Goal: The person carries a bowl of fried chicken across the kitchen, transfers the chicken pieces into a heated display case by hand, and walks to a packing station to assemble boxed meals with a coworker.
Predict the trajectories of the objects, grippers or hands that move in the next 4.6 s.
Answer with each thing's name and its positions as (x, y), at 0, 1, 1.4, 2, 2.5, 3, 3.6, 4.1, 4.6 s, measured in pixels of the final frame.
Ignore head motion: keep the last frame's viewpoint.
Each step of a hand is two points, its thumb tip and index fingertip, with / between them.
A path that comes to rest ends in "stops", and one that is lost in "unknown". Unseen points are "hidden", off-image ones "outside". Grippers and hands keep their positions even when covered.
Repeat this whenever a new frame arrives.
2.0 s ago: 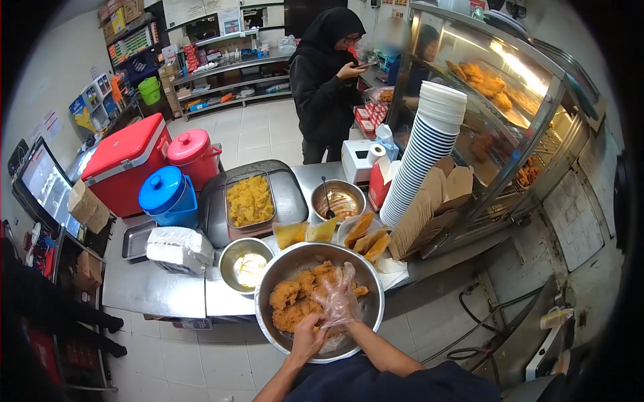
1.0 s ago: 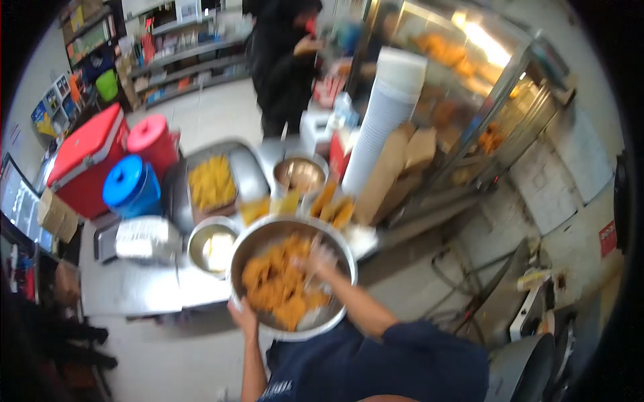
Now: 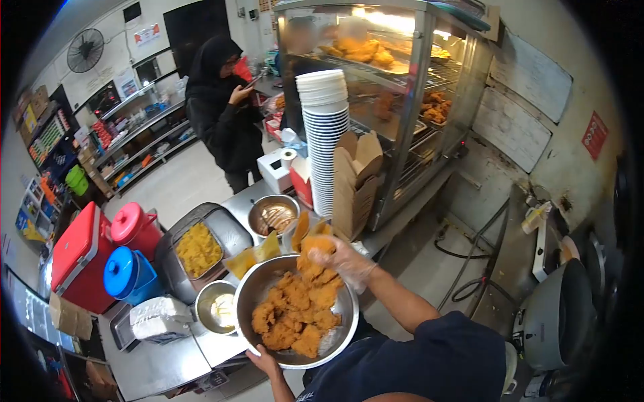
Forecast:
handful of fried chicken: (316, 256) (387, 57) hidden hidden hidden hidden hidden hidden hidden
handful of fried chicken: hidden hidden hidden (288, 286) (289, 287) (268, 287) (260, 298) (262, 304) (261, 308)
right hand: (320, 256)/(316, 239) (400, 47)/(396, 46) (419, 47)/(414, 44) (306, 268)/(309, 264) (291, 296)/(292, 285) (267, 283)/(272, 284) (261, 301)/(266, 294) (275, 314)/(271, 294) (272, 317)/(261, 282)

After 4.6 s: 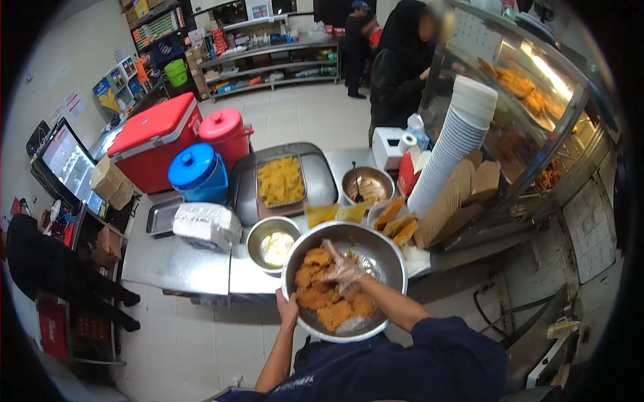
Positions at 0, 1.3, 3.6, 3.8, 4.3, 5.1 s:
handful of fried chicken: (317, 265) (349, 255) hidden (553, 105) (529, 87) hidden
right hand: (323, 279)/(330, 242) (362, 267)/(363, 247) unknown

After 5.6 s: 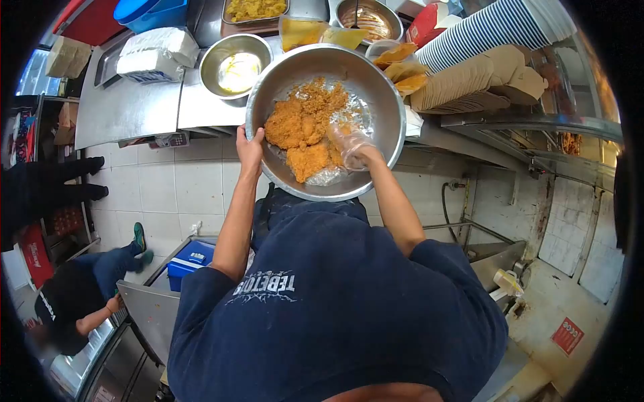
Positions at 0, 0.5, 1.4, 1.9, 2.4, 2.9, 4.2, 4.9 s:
handful of fried chicken: (339, 141) (335, 140) (380, 110) (605, 206) hidden hidden hidden hidden
right hand: (331, 137)/(349, 126) (326, 137)/(332, 134) (389, 116)/(382, 96) (610, 237)/(613, 208) unknown

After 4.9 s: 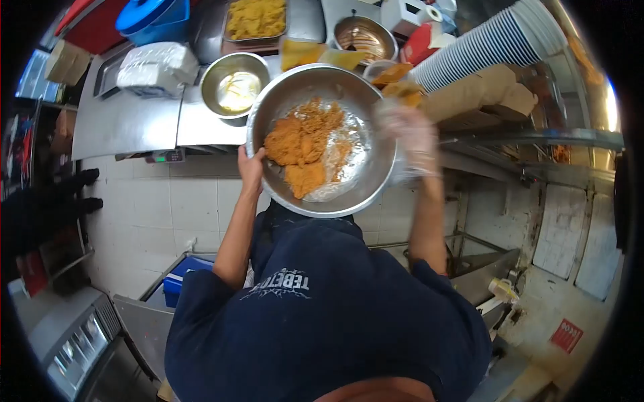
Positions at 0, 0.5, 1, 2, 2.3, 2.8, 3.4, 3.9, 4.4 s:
handful of fried chicken: (293, 153) (293, 153) (292, 158) (290, 146) (287, 151) (289, 151) (283, 149) (327, 103) (303, 169)
right hand: (400, 123)/(402, 115) (324, 145)/(339, 143) (288, 158)/(293, 134) (292, 165)/(309, 121) (292, 166)/(305, 120) (292, 172)/(310, 128) (288, 163)/(288, 137) (330, 113)/(326, 107) (317, 166)/(316, 159)

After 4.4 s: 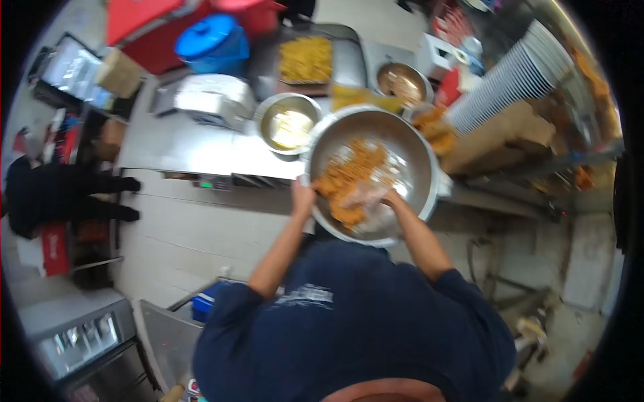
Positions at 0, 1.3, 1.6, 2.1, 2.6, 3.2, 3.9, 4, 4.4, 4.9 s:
large steel bowl: (370, 176) (374, 175) (369, 172) (370, 171) (364, 173) (359, 169) hidden hidden hidden hidden
handful of fried chicken: (347, 206) (335, 191) (335, 187) (341, 180) (492, 162) hidden hidden hidden hidden hidden
crumpled clear plastic: (374, 221) (374, 221) (369, 225) (367, 220) (541, 229) (612, 176) hidden hidden hidden hidden
right hand: (362, 202)/(360, 196) (352, 196)/(350, 190) (347, 197)/(344, 191) (343, 189)/(337, 187) (504, 192)/(492, 165) unknown

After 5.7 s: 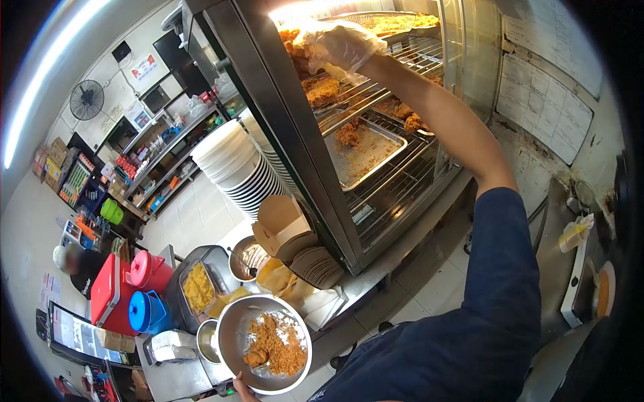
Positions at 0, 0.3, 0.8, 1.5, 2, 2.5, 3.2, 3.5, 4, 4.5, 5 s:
small fried chicken piece: (256, 357) (256, 357) (256, 357) (256, 357) (256, 357) (256, 357) (256, 357) (256, 357) (255, 360) (244, 342) (418, 140)
crumpled clear plastic: (337, 68) (343, 65) (354, 58) (367, 50) (361, 42) (378, 33) (371, 116) (261, 323) stops
right hand: (311, 57)/(307, 45) (333, 70)/(319, 57) (380, 55)/(377, 48) (383, 40)/(380, 28) (384, 45)/(380, 34) (375, 16)/(372, 4) (340, 227)/(362, 199) (267, 358)/(265, 345) (251, 363)/(252, 356) (244, 330)/(240, 330) (425, 176)/(429, 155)

